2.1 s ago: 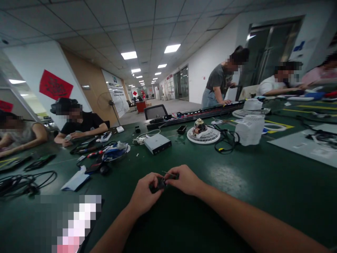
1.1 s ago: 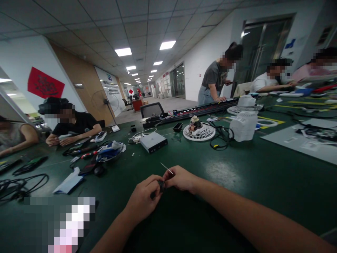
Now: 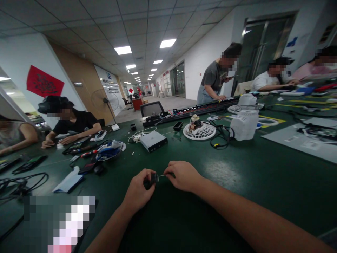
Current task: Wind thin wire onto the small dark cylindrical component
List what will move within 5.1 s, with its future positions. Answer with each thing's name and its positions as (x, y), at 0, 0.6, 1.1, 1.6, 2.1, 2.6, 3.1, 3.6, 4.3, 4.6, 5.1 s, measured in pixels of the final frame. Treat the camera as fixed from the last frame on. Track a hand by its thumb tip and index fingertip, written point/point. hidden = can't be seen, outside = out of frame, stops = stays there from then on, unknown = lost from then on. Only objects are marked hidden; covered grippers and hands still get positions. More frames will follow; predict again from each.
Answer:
small dark cylindrical component: (150, 181) (152, 183) (150, 181) (153, 184) (154, 188) (151, 181) (151, 182) (152, 186) (152, 184) (151, 182) (147, 181)
small black-handled screwdriver: (168, 174) (168, 177) (168, 169) (169, 167) (167, 174) (167, 167) (170, 175) (169, 180) (169, 178) (171, 165) (165, 183)
small round silver-rimmed cap: (156, 178) (160, 182) (165, 180) (160, 181) (161, 185) (156, 178) (157, 180) (159, 186) (167, 185) (164, 198) (163, 189)
left hand: (153, 184)/(151, 183) (154, 186)/(154, 183) (151, 185)/(153, 181) (157, 186)/(155, 182) (161, 190)/(156, 187) (155, 182)/(151, 179) (155, 184)/(153, 180) (156, 191)/(154, 187) (155, 186)/(155, 183) (153, 184)/(153, 180) (151, 183)/(150, 179)
right hand: (168, 176)/(164, 176) (167, 180)/(163, 181) (165, 175)/(166, 172) (162, 180)/(163, 179) (162, 189)/(163, 182) (169, 170)/(165, 169) (170, 177)/(164, 178) (171, 182)/(166, 183) (171, 181)/(166, 183) (168, 174)/(169, 171) (163, 188)/(162, 188)

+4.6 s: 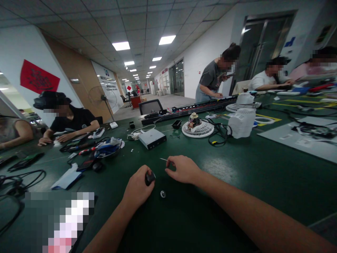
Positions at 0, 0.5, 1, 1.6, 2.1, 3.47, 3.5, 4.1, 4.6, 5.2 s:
small black-handled screwdriver: (170, 162) (164, 179) (167, 166) (166, 174) (167, 175) (167, 171) (167, 170) (167, 172) stops
small round silver-rimmed cap: (163, 194) (161, 185) (160, 176) (161, 183) (160, 182) (155, 177) (155, 177) (157, 178) stops
left hand: (151, 180)/(151, 177) (150, 179)/(148, 176) (159, 183)/(153, 181) (160, 188)/(155, 184) (160, 189)/(154, 185) (153, 182)/(151, 180) stops
right hand: (167, 171)/(168, 168) (162, 184)/(161, 184) (161, 175)/(160, 174) (162, 180)/(162, 177) (162, 184)/(163, 179) (167, 175)/(163, 175) (167, 174)/(163, 174) (167, 174)/(164, 175) stops

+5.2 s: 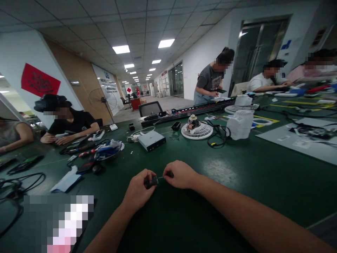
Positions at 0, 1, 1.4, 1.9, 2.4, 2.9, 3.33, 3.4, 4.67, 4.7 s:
small dark cylindrical component: (151, 183) (147, 179) (148, 179) (150, 182) (150, 184) (153, 186) (147, 177) stops
small black-handled screwdriver: (167, 175) (167, 163) (167, 165) (164, 170) (164, 172) (165, 174) (165, 168) (166, 169) (163, 174) (163, 174)
small round silver-rimmed cap: (157, 181) (161, 177) (160, 177) (157, 178) (157, 180) (160, 183) (152, 173) (150, 173) hidden hidden
left hand: (153, 184)/(151, 183) (150, 180)/(149, 178) (152, 180)/(149, 179) (154, 183)/(149, 184) (155, 184)/(149, 185) (158, 187)/(153, 189) (149, 179)/(146, 179) (148, 178)/(144, 178) (148, 181)/(147, 179) (148, 181)/(147, 179)
right hand: (166, 177)/(164, 179) (161, 170)/(165, 168) (161, 174)/(163, 173) (160, 177)/(161, 175) (158, 180)/(158, 176) (160, 186)/(161, 179) (164, 171)/(161, 169) (166, 171)/(162, 170) (161, 180)/(161, 177) (162, 180)/(161, 177)

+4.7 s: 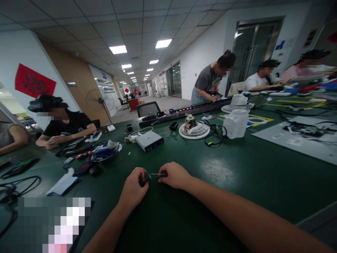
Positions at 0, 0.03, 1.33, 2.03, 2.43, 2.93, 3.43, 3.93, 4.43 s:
small dark cylindrical component: (144, 179) (144, 179) (148, 184) (151, 187) (148, 182) stops
left hand: (146, 181)/(145, 180) (146, 182)/(145, 180) (153, 186)/(147, 187) (155, 189)/(148, 190) (153, 183)/(146, 185) (148, 182)/(144, 183) stops
right hand: (159, 181)/(159, 177) (159, 181)/(159, 177) (156, 185)/(159, 178) (159, 188)/(160, 181) (157, 178)/(156, 173) (162, 174)/(158, 173) stops

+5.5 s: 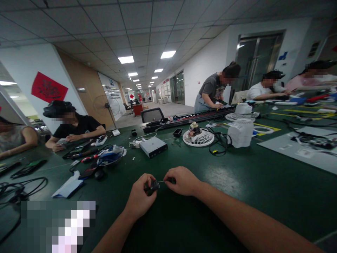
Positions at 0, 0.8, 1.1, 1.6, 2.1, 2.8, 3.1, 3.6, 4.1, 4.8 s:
small dark cylindrical component: (151, 188) (152, 187) (156, 185) (150, 189) (143, 185) (152, 190) (153, 193) (153, 193) (148, 185) (151, 187)
small black-handled screwdriver: (168, 181) (169, 173) (169, 175) (162, 191) (154, 212) (167, 180) (167, 179) (166, 178) (166, 179) (168, 183)
small round silver-rimmed cap: (157, 185) (159, 185) (160, 185) (160, 218) (159, 205) (158, 188) (159, 191) (159, 190) (154, 183) (157, 186)
left hand: (154, 190)/(150, 188) (156, 191)/(153, 186) (151, 191)/(159, 187) (147, 193)/(150, 186) (141, 192)/(143, 183) (154, 195)/(155, 187) (158, 196)/(157, 190) (159, 194)/(155, 191) (152, 188)/(149, 184) (155, 191)/(152, 187)
right hand: (167, 183)/(164, 183) (167, 176)/(167, 176) (162, 187)/(159, 181) (159, 218)/(158, 192) (151, 225)/(150, 215) (161, 187)/(157, 186) (161, 192)/(161, 187) (159, 192)/(161, 188) (168, 181)/(164, 181) (169, 185)/(164, 187)

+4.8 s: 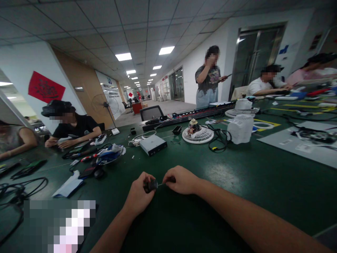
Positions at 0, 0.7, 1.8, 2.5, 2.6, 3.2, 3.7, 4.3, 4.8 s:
small black-handled screwdriver: (168, 181) (169, 183) (168, 176) (166, 176) (166, 177) (166, 175) (167, 175) (167, 179) (165, 178)
right hand: (169, 183)/(163, 185) (170, 187)/(167, 188) (168, 182)/(168, 182) (162, 183)/(159, 181) (161, 184)/(158, 182) (161, 183)/(160, 181) (161, 189)/(164, 184) (160, 188)/(161, 181) (159, 185)/(157, 184)

